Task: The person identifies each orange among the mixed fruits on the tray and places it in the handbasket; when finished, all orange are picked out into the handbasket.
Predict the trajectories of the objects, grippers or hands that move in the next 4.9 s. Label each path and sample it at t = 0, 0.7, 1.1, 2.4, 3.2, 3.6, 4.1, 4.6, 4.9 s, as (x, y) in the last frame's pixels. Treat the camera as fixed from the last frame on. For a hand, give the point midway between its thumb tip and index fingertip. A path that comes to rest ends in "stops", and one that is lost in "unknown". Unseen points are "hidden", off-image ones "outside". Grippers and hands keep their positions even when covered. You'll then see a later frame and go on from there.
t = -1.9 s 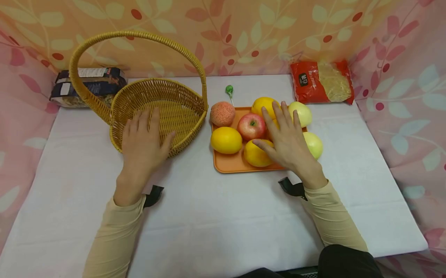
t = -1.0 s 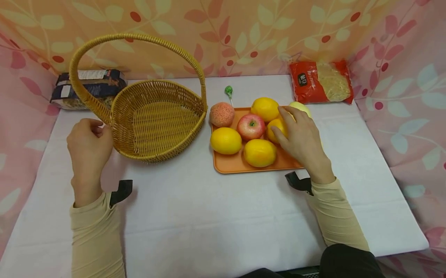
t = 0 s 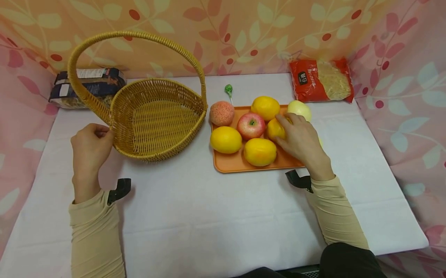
yellow-orange citrus fruit: (277, 129) (278, 129) (278, 129) (274, 107) (181, 100) (170, 101) (176, 111) (181, 116) (181, 116)
right hand: (275, 127) (276, 129) (277, 129) (273, 106) (179, 102) (164, 103) (172, 108) (178, 112) (179, 113)

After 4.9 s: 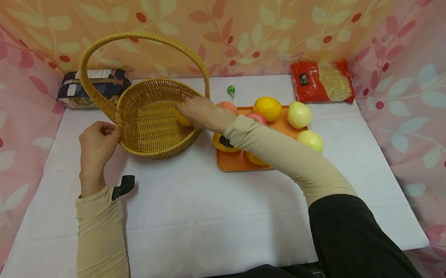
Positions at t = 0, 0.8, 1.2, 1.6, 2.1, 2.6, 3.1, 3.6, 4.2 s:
yellow-orange citrus fruit: (185, 115) (194, 112) stops
yellow-orange citrus fruit: (267, 108) (267, 108) (267, 108) (267, 108) (266, 107) (266, 108) (266, 108) (266, 96) (221, 104)
right hand: (183, 112) (193, 108) (242, 97) (263, 102) (264, 107) (265, 107) (265, 107) (264, 95) (217, 102)

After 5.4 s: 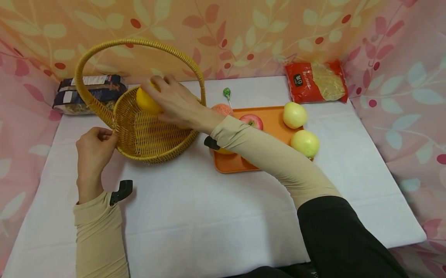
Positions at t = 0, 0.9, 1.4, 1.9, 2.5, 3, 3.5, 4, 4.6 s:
yellow-orange citrus fruit: (151, 100) (151, 95) (160, 96) (160, 96) (142, 110) stops
right hand: (146, 100) (149, 92) (159, 102) (156, 102) (153, 102) (193, 113) (243, 142) (258, 155) (259, 157)

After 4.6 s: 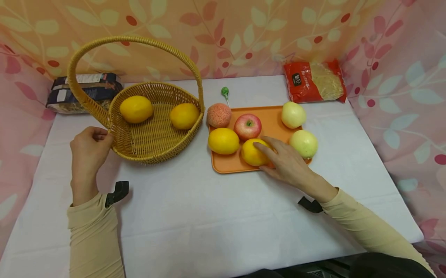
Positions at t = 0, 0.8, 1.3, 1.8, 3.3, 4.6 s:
yellow-orange citrus fruit: (256, 152) (256, 153) (248, 145) (228, 132) (157, 131) (159, 137)
right hand: (257, 158) (257, 157) (250, 149) (229, 137) (154, 129) (156, 133)

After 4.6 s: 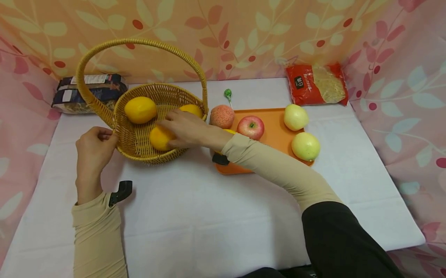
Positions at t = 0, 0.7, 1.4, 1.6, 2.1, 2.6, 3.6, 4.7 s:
yellow-orange citrus fruit: (229, 133) (229, 133) (229, 133) (228, 142) (226, 142) (227, 143) (177, 107) (162, 100)
right hand: (160, 133) (214, 130) (225, 147) (224, 147) (224, 146) (224, 146) (174, 112) (157, 98)

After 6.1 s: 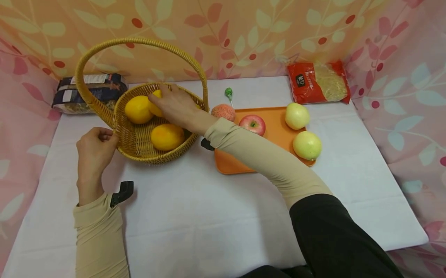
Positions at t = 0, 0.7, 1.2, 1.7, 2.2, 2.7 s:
yellow-orange citrus fruit: (158, 103) (161, 107) (164, 107) (165, 106) stops
right hand: (153, 101) (159, 101) (163, 106) (163, 111) (166, 113) (194, 121)

